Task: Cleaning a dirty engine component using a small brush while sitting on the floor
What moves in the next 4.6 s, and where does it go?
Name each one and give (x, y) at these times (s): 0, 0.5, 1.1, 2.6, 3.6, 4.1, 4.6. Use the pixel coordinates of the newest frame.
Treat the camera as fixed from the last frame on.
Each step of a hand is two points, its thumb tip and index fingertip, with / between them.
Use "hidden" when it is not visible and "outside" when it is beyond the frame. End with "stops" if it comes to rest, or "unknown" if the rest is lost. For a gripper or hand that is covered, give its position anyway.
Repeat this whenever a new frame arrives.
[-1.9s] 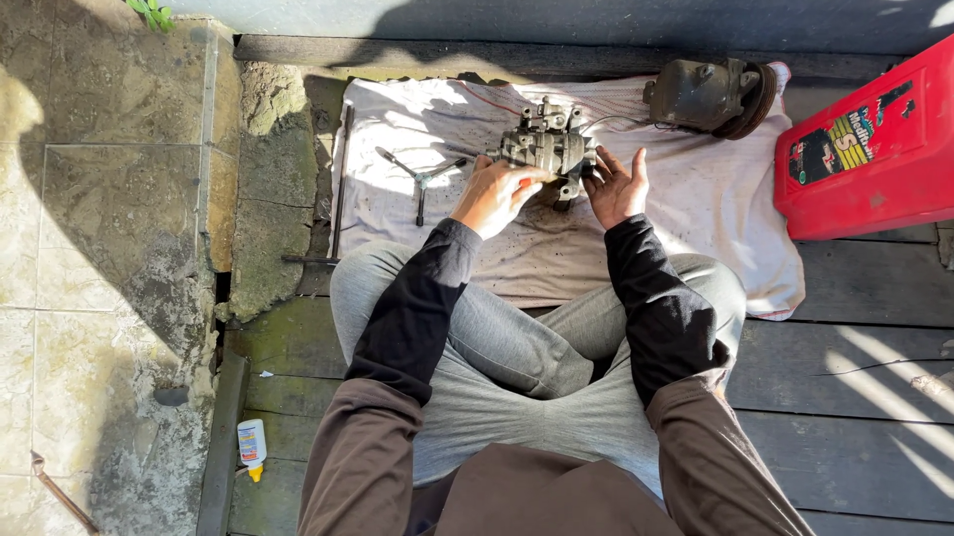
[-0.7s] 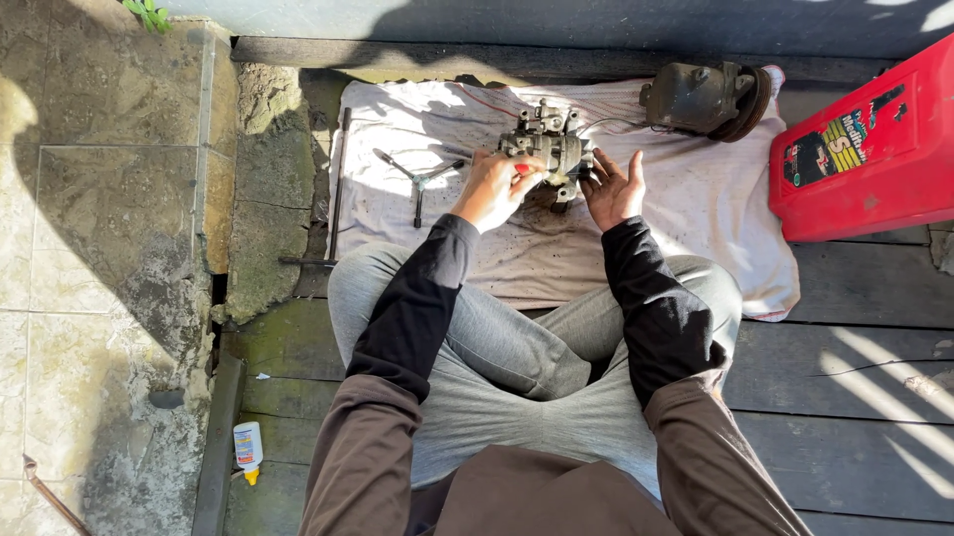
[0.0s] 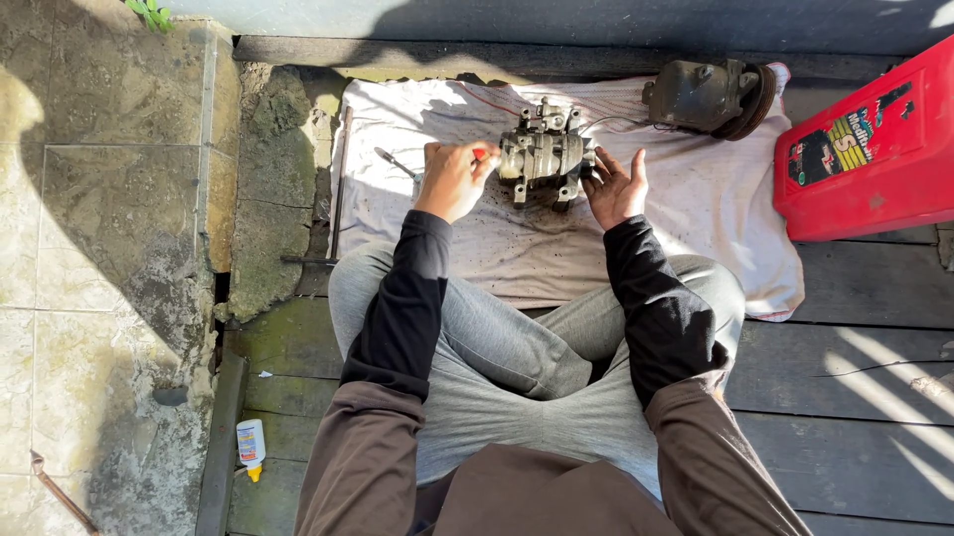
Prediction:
small red-handled brush: (486, 153) (492, 150) (474, 136) (478, 122) (500, 135) (513, 152) (514, 146)
left hand: (496, 155)/(495, 158) (505, 145)/(507, 149) (482, 136)/(485, 134) (481, 121)/(482, 123) (505, 134)/(509, 133) (530, 156)/(528, 151) (523, 145)/(529, 138)

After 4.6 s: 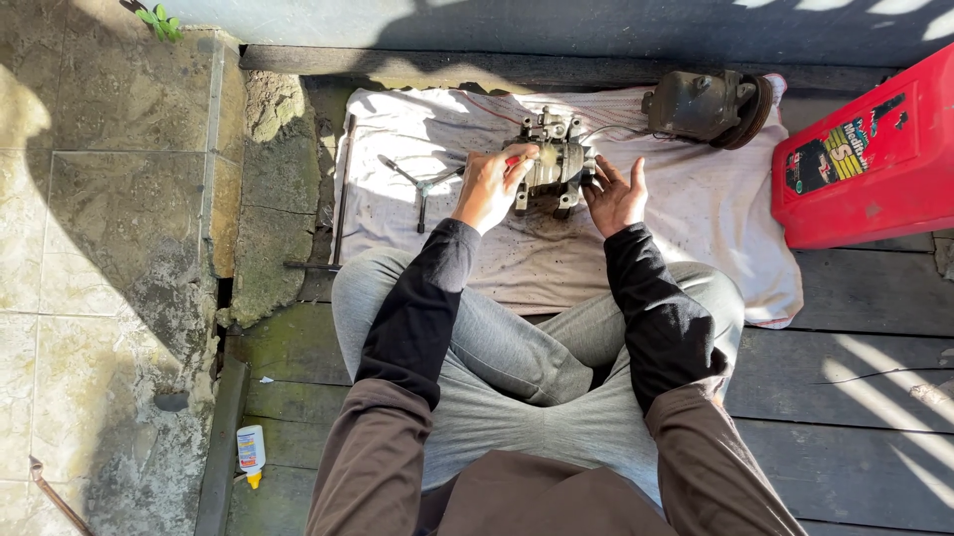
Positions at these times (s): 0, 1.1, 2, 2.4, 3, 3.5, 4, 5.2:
small red-handled brush: (519, 159) (512, 159) (498, 152) (492, 152) (486, 155) (484, 150) (493, 150) (487, 186)
left hand: (528, 158)/(534, 151) (526, 161)/(528, 159) (503, 146)/(505, 146) (502, 146)/(504, 145) (497, 153)/(494, 158) (491, 148)/(494, 147) (499, 143)/(505, 143) (488, 189)/(492, 184)
right hand: (647, 157)/(599, 157) (646, 157)/(597, 156) (647, 158)/(597, 157) (646, 157)/(597, 157) (649, 155)/(599, 155) (647, 155)/(598, 154) (648, 152)/(599, 152) (652, 181)/(604, 177)

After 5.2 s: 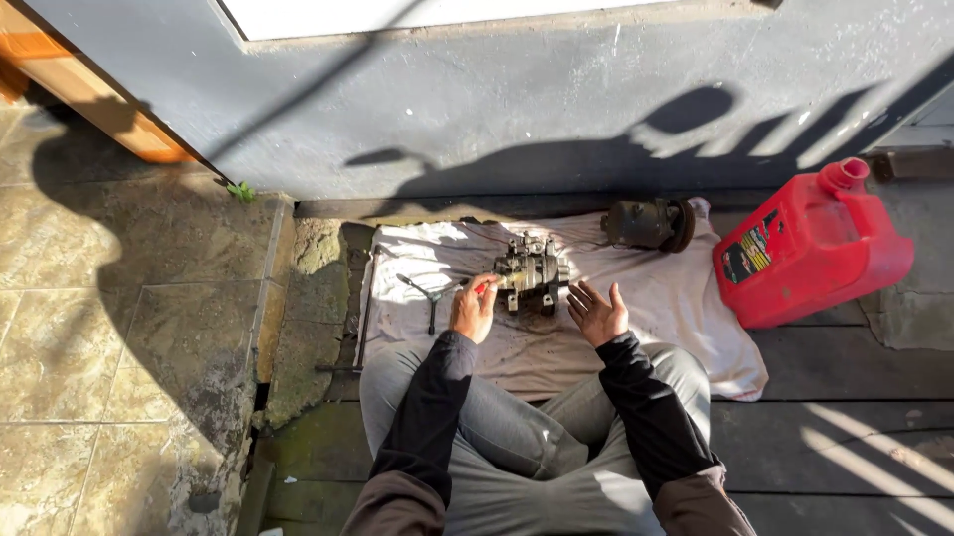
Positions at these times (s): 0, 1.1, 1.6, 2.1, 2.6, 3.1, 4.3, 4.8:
small red-handled brush: (490, 284) (490, 276) (493, 280) (477, 276) (467, 276) (458, 275) (456, 269) (463, 286)
left hand: (492, 287)/(495, 283) (494, 276)/(496, 271) (499, 279)/(501, 274) (481, 273)/(482, 270) (473, 271)/(474, 275) (464, 269)/(465, 269) (458, 264)/(460, 265) (461, 271)/(464, 277)
right hand: (619, 278)/(582, 279) (588, 272)/(548, 277) stops

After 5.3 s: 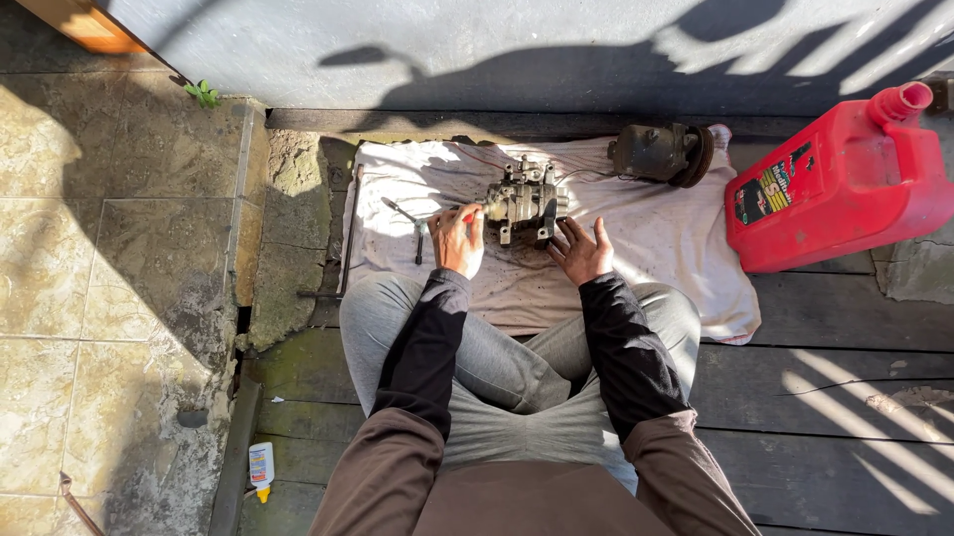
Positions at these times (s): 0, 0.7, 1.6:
left hand: (481, 213)/(481, 209) (481, 210)/(482, 205) (501, 218)/(504, 207)

